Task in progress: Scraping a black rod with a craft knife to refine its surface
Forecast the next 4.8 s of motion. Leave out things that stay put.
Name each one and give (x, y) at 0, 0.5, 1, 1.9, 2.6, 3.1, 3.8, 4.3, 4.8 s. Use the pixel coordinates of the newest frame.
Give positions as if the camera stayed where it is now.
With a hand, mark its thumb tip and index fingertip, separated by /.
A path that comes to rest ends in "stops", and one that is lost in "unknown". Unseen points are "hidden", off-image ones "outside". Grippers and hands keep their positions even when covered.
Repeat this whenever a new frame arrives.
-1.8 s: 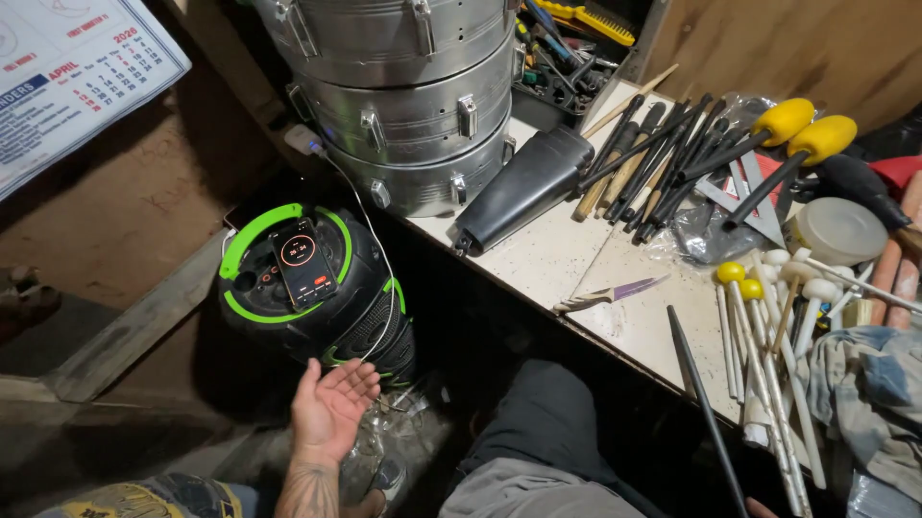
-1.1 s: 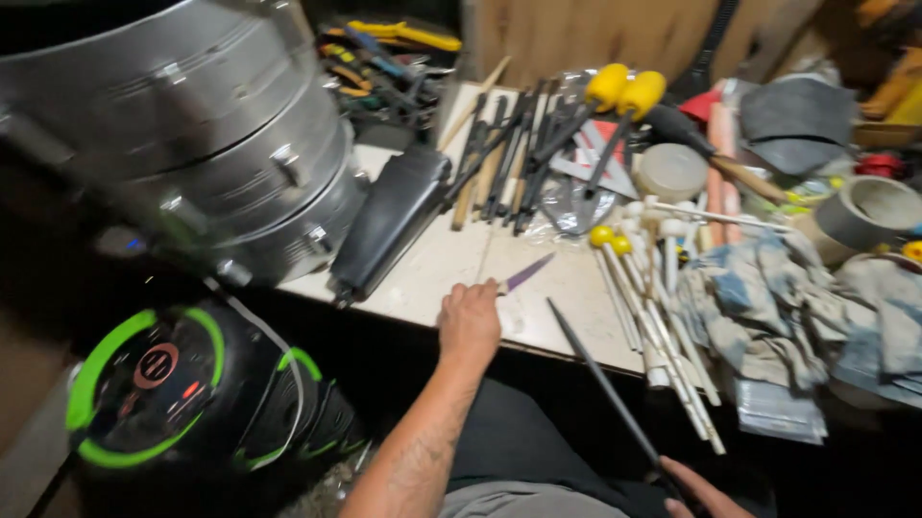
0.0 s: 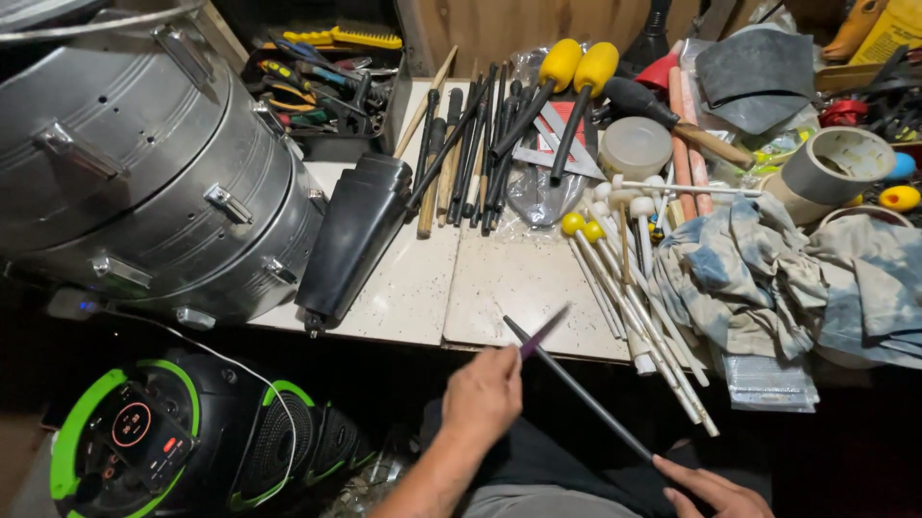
purple-bladed knife: (527, 348) (501, 328) (547, 377) (497, 342) (508, 341) (503, 354) (492, 316) stops
tapered black rod: (588, 401) (587, 398) (584, 395) (598, 417) (595, 412) (599, 418) (603, 442) stops
left hand: (509, 356)/(508, 350) (500, 351)/(498, 351) (527, 385)/(516, 393) (497, 363)/(483, 368) (509, 363)/(496, 369) (513, 362)/(496, 372) (515, 345)/(524, 348) (508, 350)/(518, 348) (509, 359)/(521, 349)
right hand: (670, 490)/(653, 454) (673, 490)/(658, 452) (675, 489)/(658, 446) (676, 513)/(668, 469) (676, 515)/(670, 474) (684, 517)/(681, 487) outside outside outside

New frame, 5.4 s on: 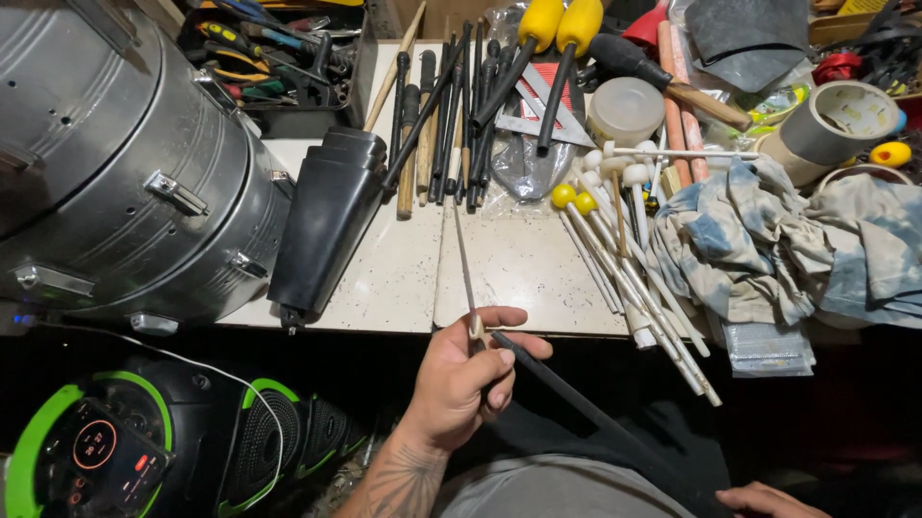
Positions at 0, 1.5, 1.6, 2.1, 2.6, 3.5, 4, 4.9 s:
purple-bladed knife: (471, 298) (502, 307) (534, 333) (513, 306) (502, 306) (535, 334) (514, 310) (495, 304)
tapered black rod: (605, 420) (600, 385) (598, 385) (596, 381) (593, 376) (586, 373) (588, 367) (598, 384)
left hand: (513, 356)/(522, 323) (504, 340)/(505, 308) (518, 355)/(519, 323) (509, 345)/(508, 313) (505, 341)/(505, 309) (526, 360)/(528, 330) (512, 351)/(517, 323) (493, 320)/(470, 326)
right hand: outside/(719, 490) (683, 473)/(674, 436) (685, 471)/(676, 434) (685, 466)/(675, 432) (686, 468)/(670, 428) (666, 461)/(652, 420) (671, 462)/(656, 421) (678, 473)/(675, 432)

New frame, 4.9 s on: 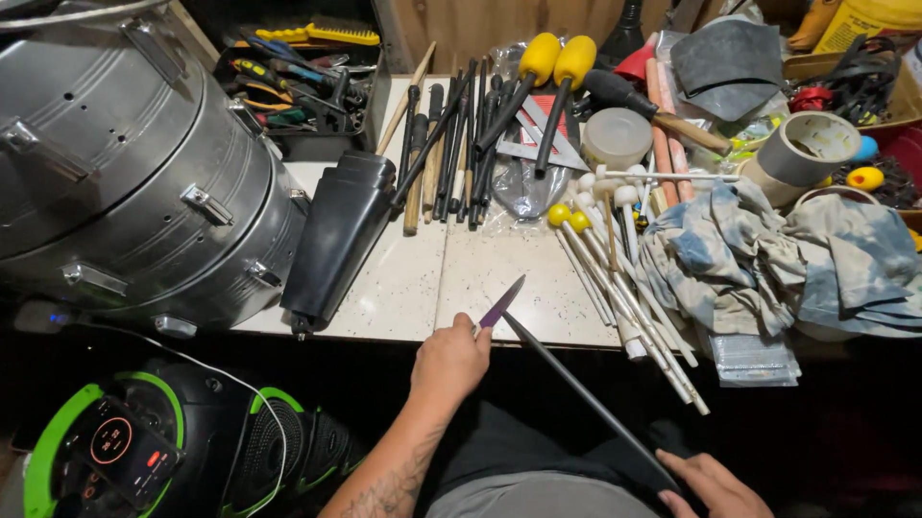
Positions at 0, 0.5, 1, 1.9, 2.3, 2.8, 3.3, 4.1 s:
purple-bladed knife: (491, 317) (494, 322) (542, 363) (553, 373) (564, 391) (495, 323) (519, 347) (500, 328)
tapered black rod: (591, 397) (593, 397) (585, 388) (576, 380) (576, 383) (589, 395) (583, 389) (579, 388)
left hand: (489, 332)/(468, 337) (497, 344)/(481, 349) (529, 372)/(512, 377) (545, 386)/(526, 391) (551, 399)/(532, 403) (493, 338)/(476, 350) (514, 359)/(498, 371) (505, 350)/(487, 364)
right hand: (668, 486)/(664, 444) (671, 474)/(668, 439) (665, 470)/(662, 433) (650, 460)/(642, 424) (643, 460)/(637, 429) (664, 481)/(655, 440) stops

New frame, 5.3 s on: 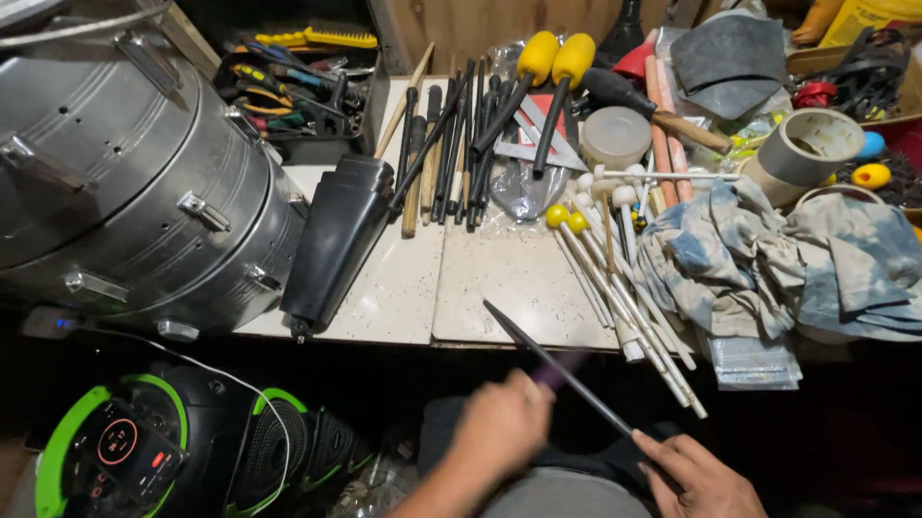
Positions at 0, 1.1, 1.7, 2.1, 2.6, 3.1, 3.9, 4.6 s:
purple-bladed knife: (549, 376) (539, 366) (513, 345) (526, 353) (534, 362) (495, 326) (508, 347) (527, 352)
tapered black rod: (572, 380) (576, 379) (574, 379) (575, 383) (573, 384) (566, 372) (569, 370) (625, 285)
left hand: (544, 391)/(521, 399) (527, 374)/(506, 383) (512, 361)/(495, 374) (517, 363)/(502, 376) (527, 371)/(506, 384) (502, 352)/(485, 364) (509, 367)/(494, 377) (524, 386)/(518, 368)
right hand: (649, 466)/(634, 428) (654, 467)/(648, 428) (659, 468)/(646, 427) (661, 468)/(644, 432) (667, 476)/(637, 432) (658, 470)/(626, 425) (630, 445)/(625, 415) (676, 403)/(684, 375)

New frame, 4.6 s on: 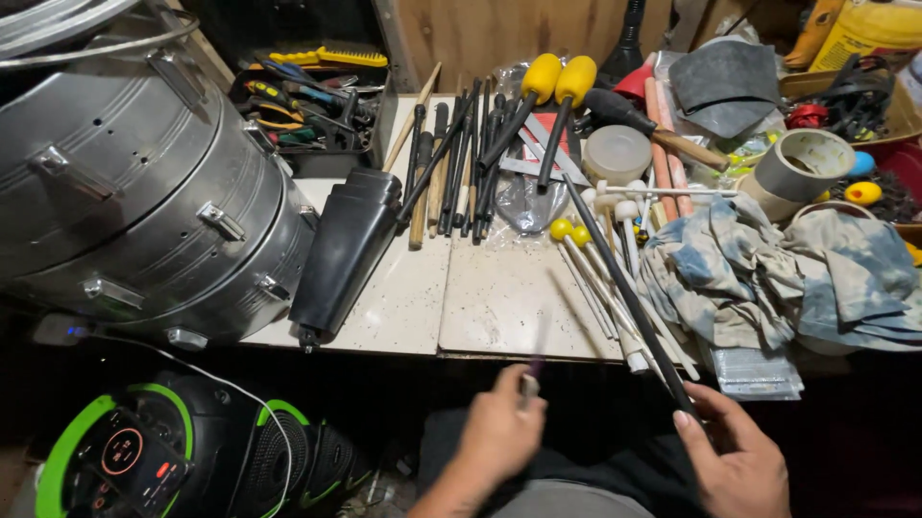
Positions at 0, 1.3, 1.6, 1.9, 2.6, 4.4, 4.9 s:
purple-bladed knife: (534, 366) (405, 368) (396, 372) (379, 370) (558, 413) hidden (621, 402)
tapered black rod: (631, 299) (515, 351) (509, 368) (483, 393) (471, 299) (494, 330) (503, 346)
left hand: (532, 399)/(526, 382) (410, 377)/(420, 384) (396, 384)/(406, 386) (380, 402)/(365, 375) (547, 444)/(536, 449) unknown
right hand: (683, 416)/(690, 388) (578, 412)/(572, 384) (567, 432)/(556, 404) (560, 435)/(545, 405) (541, 319)/(533, 304) (577, 370)/(569, 355) (601, 413)/(592, 398)

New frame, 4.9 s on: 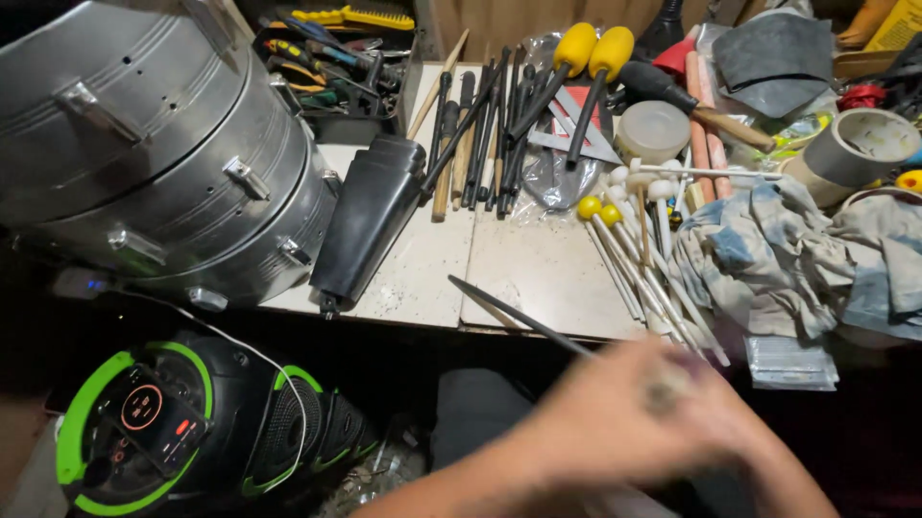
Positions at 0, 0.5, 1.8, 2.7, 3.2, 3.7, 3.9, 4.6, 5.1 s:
purple-bladed knife: (674, 377) (470, 302) (516, 333) (496, 318) (528, 338) (515, 331) (496, 312) (507, 313) (532, 336)
tapered black rod: (530, 321) (578, 368) (575, 368) (572, 366) (576, 363) stops
left hand: (689, 394)/(668, 346) (470, 313)/(450, 330) (508, 344)/(490, 361) (504, 339)/(486, 353) (521, 350)/(502, 363) (510, 339)/(490, 356) (500, 328)/(484, 344) (510, 332)/(492, 348) (520, 343)/(501, 359)
right hand: (631, 392)/(621, 377) (663, 442)/(652, 417) (656, 443)/(646, 417) (652, 445)/(642, 420) (655, 444)/(648, 417) (661, 447)/(647, 416) stops

